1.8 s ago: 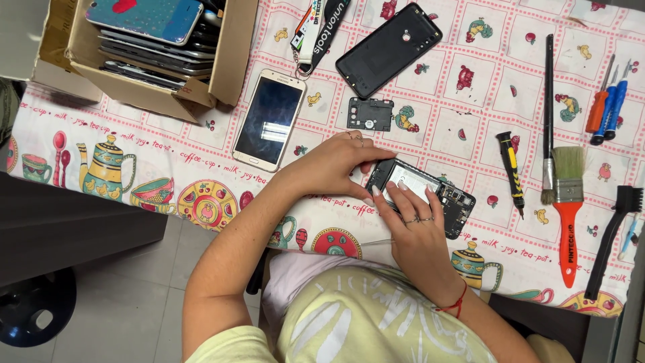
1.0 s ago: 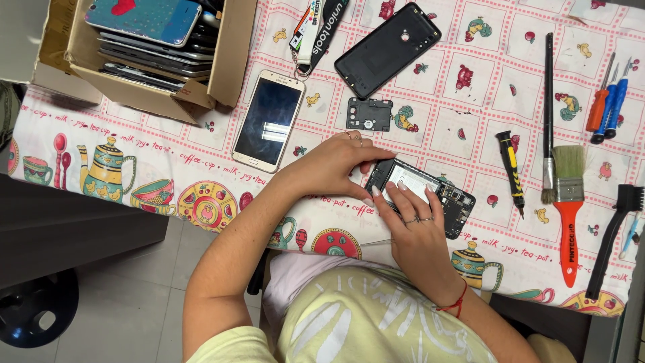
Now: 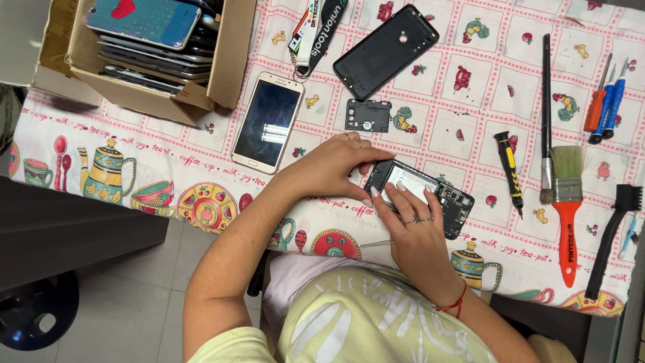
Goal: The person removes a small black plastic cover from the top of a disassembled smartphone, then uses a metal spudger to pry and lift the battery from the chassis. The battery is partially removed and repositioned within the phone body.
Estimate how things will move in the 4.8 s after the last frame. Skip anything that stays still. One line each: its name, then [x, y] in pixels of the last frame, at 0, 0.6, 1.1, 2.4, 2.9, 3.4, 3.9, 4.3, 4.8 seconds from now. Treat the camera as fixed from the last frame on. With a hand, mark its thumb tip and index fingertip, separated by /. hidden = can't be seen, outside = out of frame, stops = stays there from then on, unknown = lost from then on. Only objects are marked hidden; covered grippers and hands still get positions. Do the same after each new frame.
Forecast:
left hand: [371, 208]/[389, 158] [371, 208]/[389, 158] [372, 207]/[388, 158] [374, 205]/[388, 159] [374, 206]/[391, 144] [373, 202]/[386, 169] [374, 202]/[388, 159] stops

